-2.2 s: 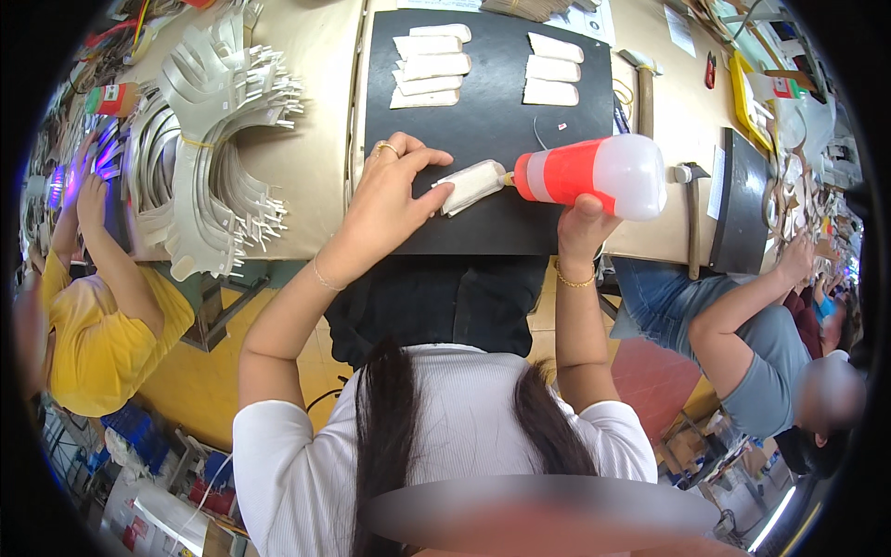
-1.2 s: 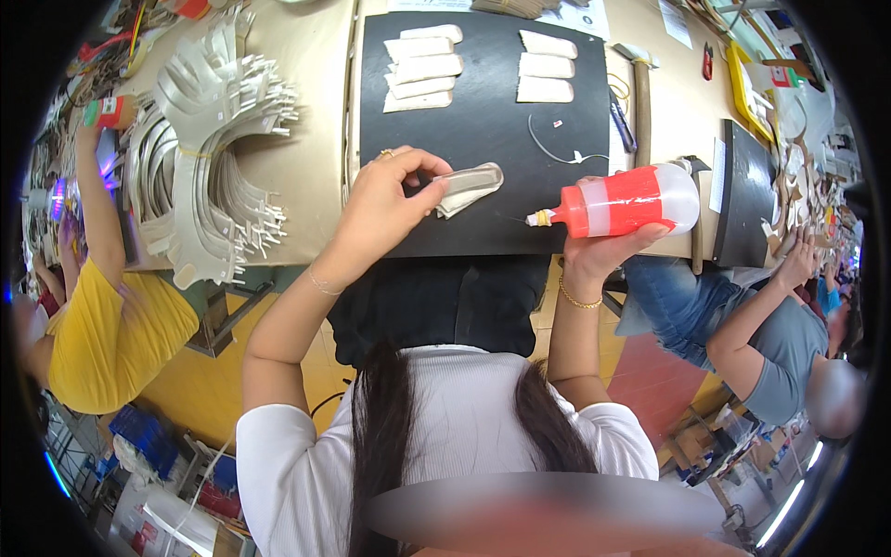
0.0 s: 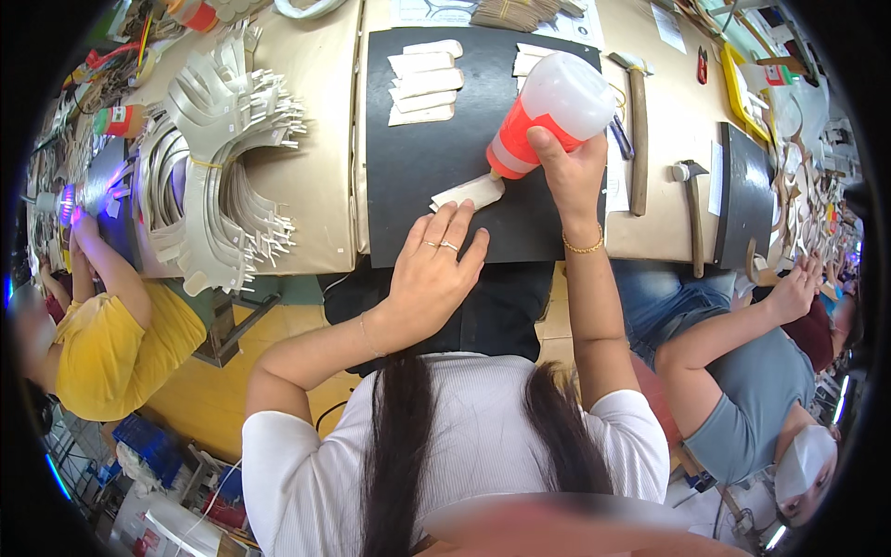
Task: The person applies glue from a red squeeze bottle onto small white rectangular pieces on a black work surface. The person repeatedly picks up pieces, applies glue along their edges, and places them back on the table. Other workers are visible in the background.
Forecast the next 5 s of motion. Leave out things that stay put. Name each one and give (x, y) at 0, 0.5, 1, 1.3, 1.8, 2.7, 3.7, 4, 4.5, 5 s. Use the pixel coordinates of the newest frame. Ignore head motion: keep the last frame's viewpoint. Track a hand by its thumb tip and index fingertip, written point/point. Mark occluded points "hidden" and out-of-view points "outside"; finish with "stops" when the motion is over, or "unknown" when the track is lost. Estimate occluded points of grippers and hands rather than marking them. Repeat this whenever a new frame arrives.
red squeeze glue bottle: (550, 117) (469, 132) (558, 123) (565, 167) (580, 207) (632, 205) (646, 215) (640, 197) (562, 113) (483, 123)
small white rounded piece: (468, 192) (468, 192) (468, 192) (468, 192) (468, 192) (472, 193) (544, 88) stops
left hand: (473, 265)/(481, 233) (474, 262)/(483, 234) (469, 260)/(481, 232) (470, 254)/(486, 228) (443, 204)/(442, 172) (450, 209)/(444, 198) (521, 76)/(521, 54) (511, 104)/(503, 81) (472, 260)/(484, 230) (475, 260)/(486, 231)
right hand: (522, 127)/(543, 94) (443, 163)/(463, 123) (531, 139)/(555, 101) (548, 191)/(575, 136) (568, 240)/(593, 172) (668, 235)/(651, 182) (683, 242)/(660, 194) (671, 222)/(650, 173) (544, 118)/(560, 90) (452, 150)/(471, 113)

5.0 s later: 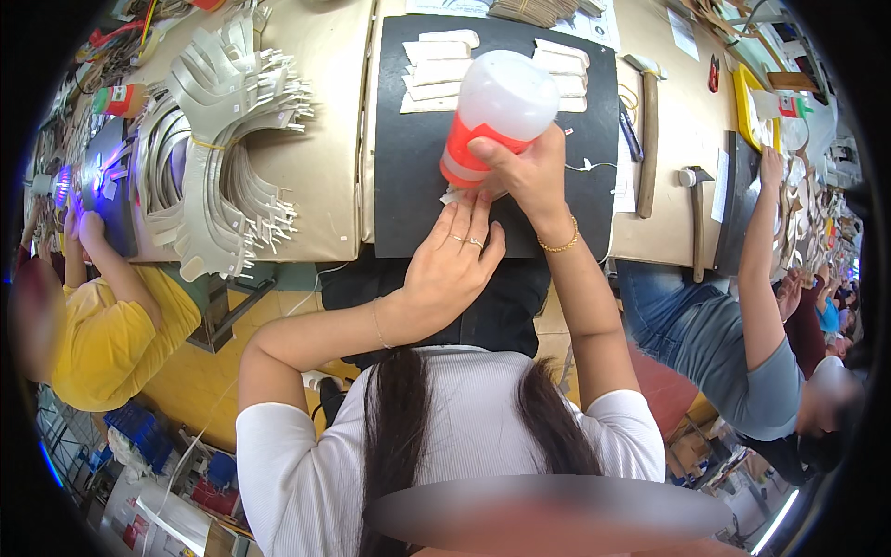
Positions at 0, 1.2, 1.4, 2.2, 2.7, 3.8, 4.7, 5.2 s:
red squeeze glue bottle: (498, 116) (597, 184) (582, 191) (647, 203) (649, 208) (637, 197) (506, 131) (569, 118)
small white rounded piece: (488, 187) (488, 187) (488, 187) (521, 119) (559, 61) (508, 34) stops
left hand: (480, 254)/(493, 225) (460, 189)/(457, 158) (459, 191)/(458, 163) (492, 129)/(496, 110) (543, 52)/(545, 44) (482, 27)/(476, 17) (477, 264)/(477, 236) (477, 262)/(477, 237)
right hand: (466, 142)/(486, 105) (595, 207)/(614, 160) (571, 217)/(599, 166) (686, 229)/(665, 182) (684, 235)/(664, 188) (671, 222)/(645, 170) (473, 161)/(492, 123) (545, 128)/(565, 95)

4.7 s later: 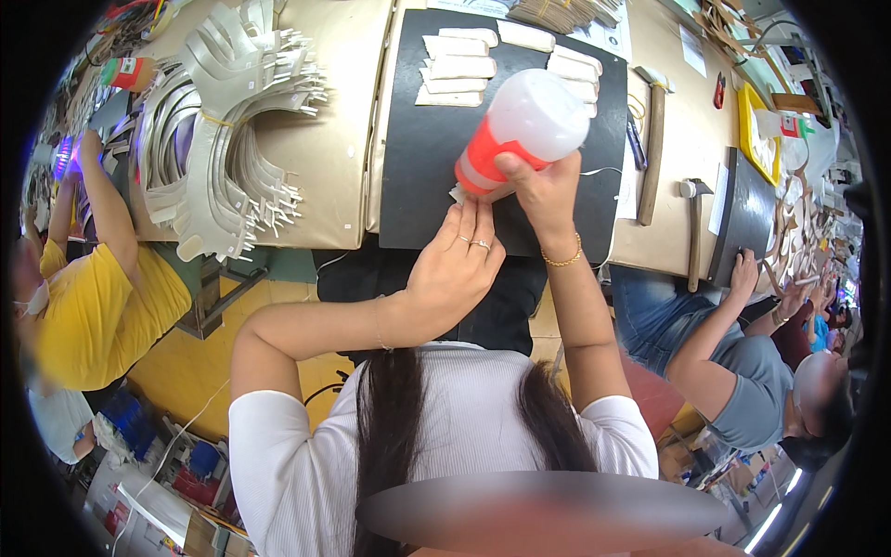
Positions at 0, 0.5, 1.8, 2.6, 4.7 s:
red squeeze glue bottle: (521, 130) (582, 122) (562, 216) (634, 214) (632, 175)
small white rounded piece: (461, 195) (461, 195) (488, 188) (490, 138) (523, 57)
left hand: (480, 260)/(482, 233) (480, 259)/(482, 233) (457, 198)/(449, 176) (465, 149)/(459, 124) (486, 219)/(493, 187)
right hand: (487, 157)/(506, 121) (560, 129)/(578, 100) (573, 252)/(576, 187) (666, 244)/(645, 191) (656, 199)/(640, 157)

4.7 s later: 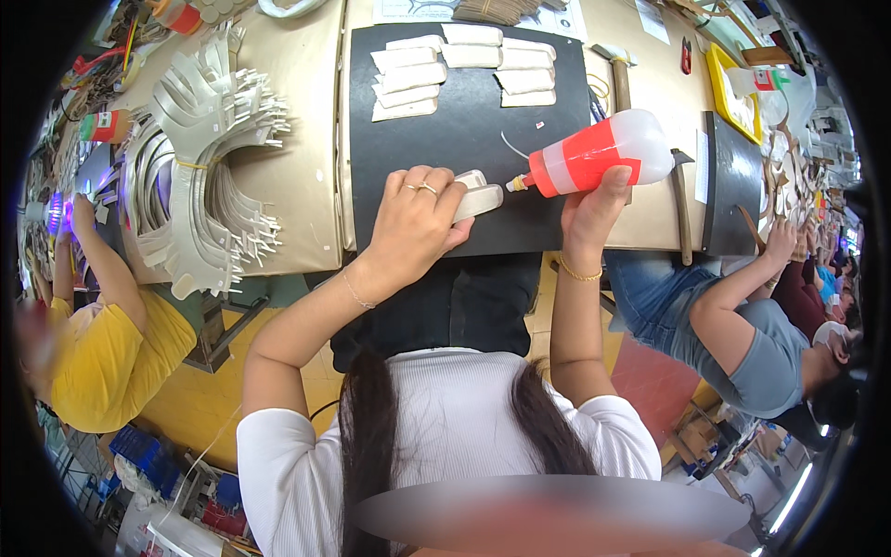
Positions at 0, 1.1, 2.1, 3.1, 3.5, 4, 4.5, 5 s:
red squeeze glue bottle: (599, 155) (476, 128) (578, 166) (575, 189) (530, 215) (567, 190) (557, 191) (537, 194)
small white rounded piece: (476, 202) (428, 202) (464, 187) (456, 192) stops
left hand: (460, 222)/(461, 189) (469, 262)/(472, 231) (446, 212)/(455, 189) (435, 205)/(441, 179) stops
right hand: (625, 175)/(607, 136) (442, 157)/(460, 120) (578, 191)/(590, 141) (596, 216)/(585, 163) (503, 252)/(531, 180) (628, 195)/(541, 165) (613, 188)/(534, 158) (599, 192)/(506, 173)

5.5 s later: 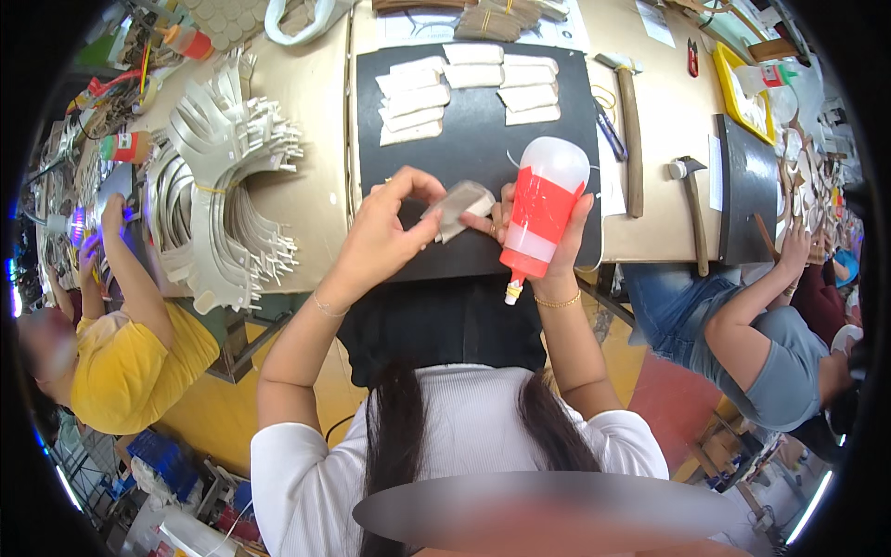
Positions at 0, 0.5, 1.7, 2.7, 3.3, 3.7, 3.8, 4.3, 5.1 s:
red squeeze glue bottle: (543, 207) (596, 211) (536, 138) (551, 159) (563, 206) (527, 225) (572, 211) (591, 204) (604, 195)
small white rounded piece: (459, 203) (485, 101) stops
small white rounded piece: (459, 224) (459, 224) (459, 224) (459, 224) (459, 224) (463, 212) (462, 212) (468, 207) (483, 134)
left hand: (437, 210)/(439, 192) (467, 99)/(480, 78) (468, 281)/(476, 253) (468, 280)/(473, 254) (440, 216)/(440, 188) (442, 217)/(444, 195) (444, 220)/(447, 199) (458, 222)/(461, 196) (476, 145)/(472, 115)
right hand: (605, 198)/(517, 179) (651, 213)/(570, 191) (513, 154)/(528, 122) (529, 183)/(549, 139) (545, 235)/(580, 179) (542, 256)/(545, 193) (608, 234)/(579, 183) (634, 220)/(591, 175) (648, 206)/(615, 170)

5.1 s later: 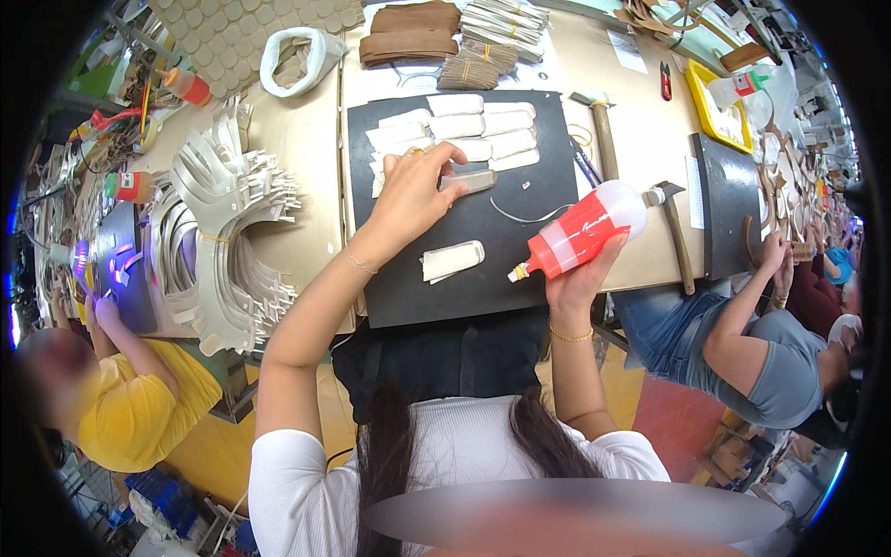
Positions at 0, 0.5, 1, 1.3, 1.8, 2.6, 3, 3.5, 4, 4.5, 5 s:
red squeeze glue bottle: (585, 230) (576, 217) (530, 205) (479, 209) (538, 193) (547, 191) (533, 209) (554, 259) (500, 281) (546, 248) (564, 248)
left hand: (463, 193)/(457, 164) (443, 221)/(438, 202) (459, 317)/(464, 293) (458, 318)/(462, 292) (458, 320)/(460, 298) (459, 318)/(459, 299) (459, 314)/(459, 297) (430, 257)/(432, 232) (432, 260)/(431, 242) (421, 262)/(419, 250) (409, 263)/(410, 252)
right hand: (627, 236)/(595, 204) (604, 230)/(581, 193) (510, 226)/(529, 190) (451, 234)/(469, 199) (536, 210)/(544, 173) (554, 203)/(549, 168) (517, 236)/(540, 190) (539, 290)/(567, 227) (479, 322)/(497, 246) (561, 267)/(542, 227) (593, 258)/(566, 225)

